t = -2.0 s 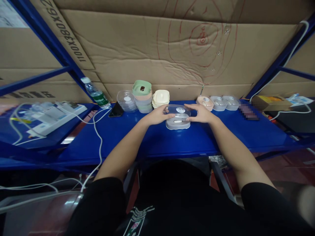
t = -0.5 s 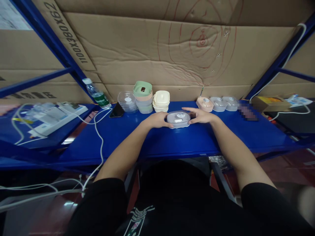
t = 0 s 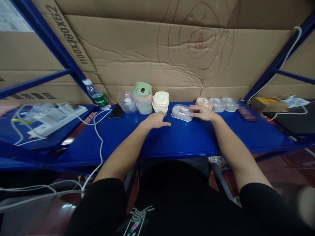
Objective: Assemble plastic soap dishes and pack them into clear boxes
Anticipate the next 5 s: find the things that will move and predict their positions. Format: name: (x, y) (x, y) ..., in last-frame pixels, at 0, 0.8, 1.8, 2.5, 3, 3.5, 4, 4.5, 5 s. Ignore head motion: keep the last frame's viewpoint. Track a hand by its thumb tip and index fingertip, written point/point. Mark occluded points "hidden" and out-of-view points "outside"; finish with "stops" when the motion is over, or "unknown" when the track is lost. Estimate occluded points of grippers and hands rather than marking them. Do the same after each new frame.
grey soap dish with cream base: (182, 114) (191, 107) stops
clear plastic lid: (183, 111) (191, 104) stops
cream soap dish base: (161, 98) (161, 98) (161, 98) (161, 98) (160, 95) (161, 95) (173, 96) (182, 108) (180, 112)
left hand: (171, 124)/(166, 118) (171, 125)/(168, 116) (171, 125)/(168, 115) (159, 107)/(159, 103) (158, 107)/(158, 105) (159, 107)/(160, 106) (167, 109)/(167, 107) (171, 112)/(172, 109) (168, 112)/(169, 106)
right hand: (190, 116)/(186, 109) (192, 110)/(194, 106) (187, 115)/(189, 102) (185, 116)/(187, 104) (185, 117)/(187, 104) (185, 117)/(187, 104) (185, 113)/(186, 100) (190, 107)/(185, 103) (187, 108)/(186, 106)

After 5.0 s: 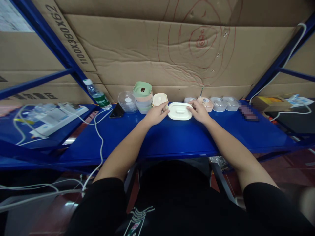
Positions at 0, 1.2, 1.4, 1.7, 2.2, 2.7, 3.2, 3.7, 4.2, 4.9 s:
cream soap dish base: (180, 111) (177, 124) (177, 124) (177, 124) (177, 126) stops
green slotted soap dish tray: (143, 89) (143, 89) (143, 89) (141, 87) (166, 87) (180, 105) (178, 112) (177, 118) (178, 120) (177, 120)
left hand: (168, 111)/(169, 106) (147, 98)/(144, 92) (144, 98)/(140, 92) (142, 97)/(139, 94) (153, 96)/(152, 98) (166, 99)/(170, 108) (175, 121)/(173, 106) (173, 126)/(173, 112) stops
right hand: (188, 107)/(186, 105) (181, 119)/(184, 119) (181, 120)/(183, 119) (181, 120)/(182, 119) (182, 113)/(186, 97) (182, 116)/(190, 91) (183, 122)/(183, 106) (185, 126)/(182, 114) (186, 129)/(184, 117) (185, 129)/(182, 118)

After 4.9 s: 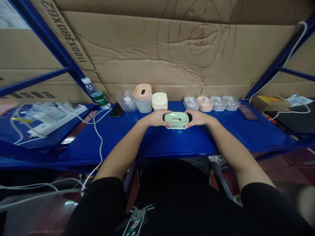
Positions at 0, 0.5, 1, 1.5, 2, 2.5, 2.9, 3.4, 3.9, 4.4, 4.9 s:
clear plastic lid: (126, 99) (126, 99) (126, 99) (126, 99) (120, 94) (116, 78) (172, 104) (175, 109) (176, 106) (176, 105) (176, 110)
left hand: (171, 127)/(173, 113) (172, 127)/(172, 114) (127, 95)/(125, 92) (127, 99)/(121, 97) (127, 96)/(112, 93) (128, 89)/(102, 76) (166, 105)/(167, 100) (162, 96)/(172, 106) (171, 106)/(169, 96) (171, 112)/(166, 98) (171, 116)/(169, 103)
right hand: (185, 128)/(182, 117) (183, 128)/(179, 116) (183, 127)/(179, 112) (183, 127)/(178, 113) (183, 127)/(178, 113) (183, 127)/(178, 111) (184, 111)/(185, 94) (183, 111)/(185, 111) (183, 113)/(184, 102) (182, 115)/(184, 97) (183, 118)/(184, 105)

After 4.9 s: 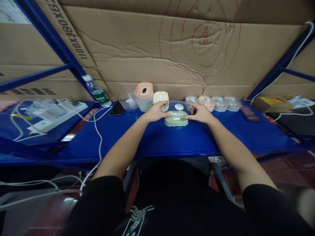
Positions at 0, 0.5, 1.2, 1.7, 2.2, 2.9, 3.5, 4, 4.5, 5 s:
green slotted soap dish tray: (176, 119) (176, 119) (177, 119) (177, 119) (177, 119) (179, 120) (180, 112) (179, 108) (178, 105) (179, 105)
clear plastic lid: (177, 109) (177, 113) (177, 116) (177, 116) (177, 116) (179, 117) (180, 109) (179, 105) (179, 103) (179, 102)
left hand: (172, 116)/(170, 102) (172, 121)/(170, 113) (172, 122)/(169, 118) (171, 122)/(170, 118) (171, 123)/(170, 119) (172, 121)/(171, 115) (174, 119)/(174, 112) (176, 123)/(176, 112) (173, 120)/(173, 111) (165, 108)/(165, 103)
right hand: (184, 118)/(185, 105) (184, 122)/(185, 111) (184, 124)/(184, 114) (184, 123)/(184, 114) (184, 117)/(186, 116) (183, 120)/(181, 114) (184, 121)/(181, 107) (182, 116)/(178, 110) stops

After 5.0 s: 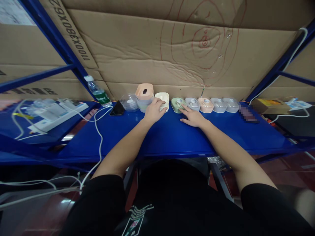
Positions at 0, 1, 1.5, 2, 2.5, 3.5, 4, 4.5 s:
cream soap dish base: (162, 100) (165, 94) (178, 106) (173, 119) (171, 125) stops
peach slotted soap dish tray: (145, 91) (145, 91) (145, 91) (145, 91) (145, 91) (143, 81) (176, 107) (172, 114)
left hand: (165, 109)/(165, 103) (163, 106)/(164, 105) (173, 107)/(167, 106) (166, 117)/(171, 112) (167, 121)/(168, 121) (146, 92)/(143, 93) (166, 99)/(167, 106) (163, 105)/(166, 108)
right hand: (181, 120)/(178, 109) (181, 118)/(178, 105) (181, 116)/(186, 94) (177, 130)/(174, 111) (177, 134)/(172, 118) (177, 124)/(175, 113) (180, 118)/(186, 94) (179, 124)/(177, 105)

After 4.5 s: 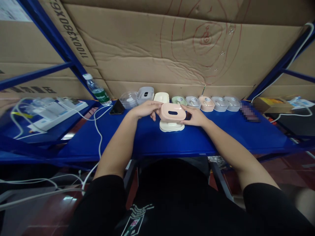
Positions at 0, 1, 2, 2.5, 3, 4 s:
peach slotted soap dish tray: (173, 113) (173, 121) stops
clear plastic lid: (128, 100) (128, 100) (128, 100) (128, 100) (130, 100) (174, 107)
left hand: (163, 104)/(166, 107) (164, 134)/(171, 126) (162, 131)/(166, 121) (130, 96)/(127, 95) (133, 99)/(130, 101) (166, 94)/(168, 103)
right hand: (180, 123)/(178, 104) (181, 131)/(176, 114) (181, 132)/(176, 115) (180, 131)/(175, 115) (180, 129)/(175, 114) (180, 118)/(183, 95)

